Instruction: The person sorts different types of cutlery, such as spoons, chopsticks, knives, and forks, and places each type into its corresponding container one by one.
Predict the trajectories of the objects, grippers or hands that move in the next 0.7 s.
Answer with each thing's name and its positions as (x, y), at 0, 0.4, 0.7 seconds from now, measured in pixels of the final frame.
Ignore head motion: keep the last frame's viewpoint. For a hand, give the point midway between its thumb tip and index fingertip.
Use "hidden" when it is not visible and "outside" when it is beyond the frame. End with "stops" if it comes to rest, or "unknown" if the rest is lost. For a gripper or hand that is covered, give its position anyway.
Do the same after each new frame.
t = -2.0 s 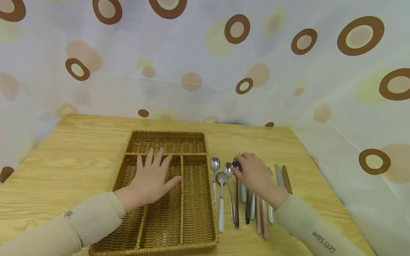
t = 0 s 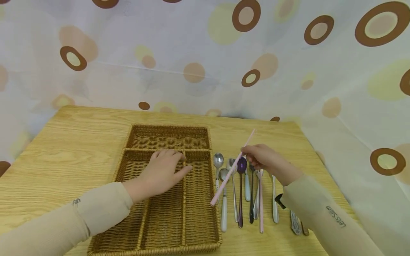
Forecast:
pink chopstick: (233, 167) (214, 159) (207, 149)
left hand: (195, 163) (213, 168) (199, 158)
right hand: (245, 152) (230, 145) (234, 144)

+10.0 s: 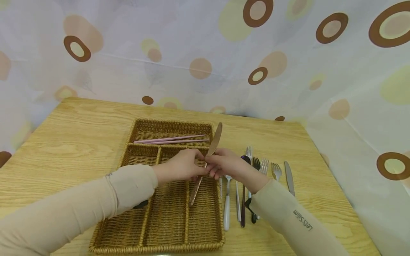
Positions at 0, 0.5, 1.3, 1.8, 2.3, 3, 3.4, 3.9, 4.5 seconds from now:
copper table knife: (206, 164) (174, 167) (132, 185) (133, 199) stops
ornate silver table knife: (291, 187) (291, 187) (291, 187) (291, 187) (291, 187) (290, 198) (288, 197) (289, 198) (279, 180)
left hand: (212, 165) (178, 172) (143, 187) (143, 196) (148, 178) (162, 171) (167, 173) (168, 175) (176, 173)
right hand: (209, 159) (214, 158) (222, 159) (224, 159) (249, 160) (291, 194) (291, 193) (290, 193) (280, 175)

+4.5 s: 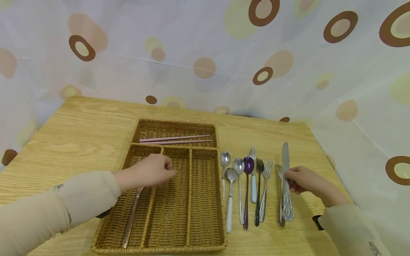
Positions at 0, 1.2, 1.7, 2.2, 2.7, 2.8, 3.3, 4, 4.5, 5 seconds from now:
ornate silver table knife: (286, 182) (215, 168) (198, 171) (149, 176) (137, 192) (138, 192) (139, 200) (144, 202) stops
left hand: (179, 174) (210, 181) (200, 180) (158, 186) (145, 202) (145, 204) (148, 208) (153, 181) (153, 178) (166, 172)
right hand: (285, 177) (220, 164) (212, 159) (219, 158) (220, 157) (221, 157) (224, 157) (232, 157) (240, 174) (238, 185)

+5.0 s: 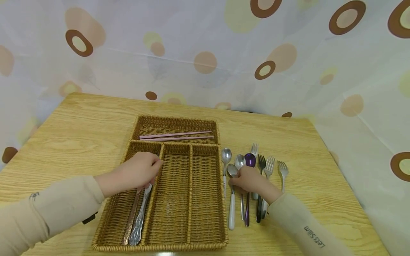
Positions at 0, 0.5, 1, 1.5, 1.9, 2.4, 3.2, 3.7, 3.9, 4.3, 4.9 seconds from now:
spoon with cow-print handle: (233, 197) (236, 191) (233, 179) (217, 178) (205, 178) (190, 179) (169, 186) (172, 188) (174, 188) (176, 192) (177, 193)
left hand: (167, 169) (178, 172) (182, 173) (190, 178) (194, 181) (195, 186) (175, 193) (175, 194) (178, 193) (182, 196) (185, 197)
right hand: (239, 182) (241, 179) (236, 168) (222, 165) (209, 164) (198, 166) (226, 156) (231, 158) (231, 160) (230, 169) (231, 169)

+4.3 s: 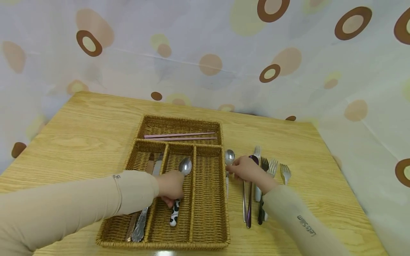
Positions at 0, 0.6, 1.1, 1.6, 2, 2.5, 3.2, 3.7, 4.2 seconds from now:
small white-handled spoon: (227, 174) (228, 174) (231, 177) (235, 172) (225, 173) (209, 175) (190, 179) (181, 189) (184, 194)
left hand: (185, 195) (187, 196) (189, 190) (200, 174) (202, 177) (208, 183) (195, 187) (185, 194) (189, 201)
right hand: (233, 171) (233, 171) (234, 172) (237, 166) (230, 166) (216, 169) (212, 164) (221, 162) (229, 163)

